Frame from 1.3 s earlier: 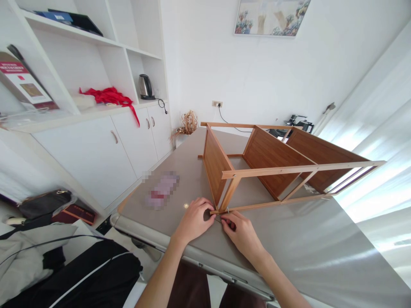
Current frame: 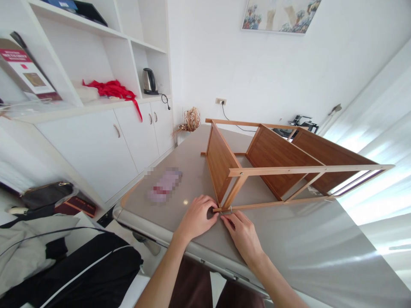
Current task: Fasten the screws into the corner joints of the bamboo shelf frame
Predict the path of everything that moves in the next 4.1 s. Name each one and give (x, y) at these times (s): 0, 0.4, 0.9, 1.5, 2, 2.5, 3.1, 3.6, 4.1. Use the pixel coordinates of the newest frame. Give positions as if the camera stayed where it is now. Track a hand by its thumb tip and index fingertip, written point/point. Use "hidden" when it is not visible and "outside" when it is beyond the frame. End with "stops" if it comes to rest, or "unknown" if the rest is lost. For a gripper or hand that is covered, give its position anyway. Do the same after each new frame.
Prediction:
left hand: (216, 213)/(218, 210) (216, 211)/(217, 209) (215, 211)/(217, 207) (216, 212)/(219, 195) (218, 213)/(218, 193) (218, 213)/(219, 198) stops

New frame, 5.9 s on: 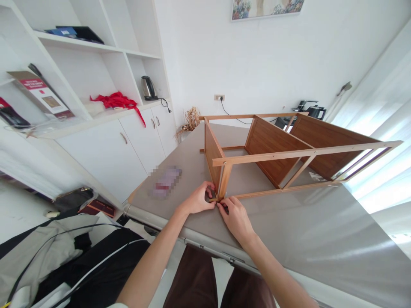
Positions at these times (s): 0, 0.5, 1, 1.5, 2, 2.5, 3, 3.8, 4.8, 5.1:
small metal hex key: (222, 202) (240, 205) (226, 196) (221, 208) (225, 205) (223, 207) (221, 207) stops
right hand: (220, 204)/(220, 207) (243, 215)/(239, 207) (232, 196)/(230, 196) (227, 208)/(224, 210) (229, 208)/(226, 204) (229, 207)/(226, 210) (227, 208)/(223, 211) stops

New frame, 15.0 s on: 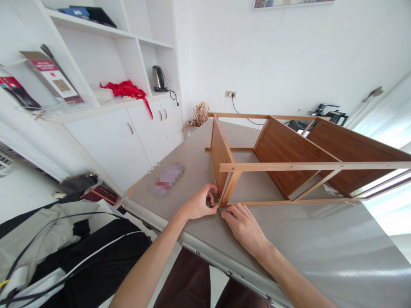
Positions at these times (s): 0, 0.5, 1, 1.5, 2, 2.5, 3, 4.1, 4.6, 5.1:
small metal hex key: (220, 212) (221, 212) (221, 212) (223, 213) (225, 213) (232, 215) (227, 215) (220, 215) (221, 215) (221, 212)

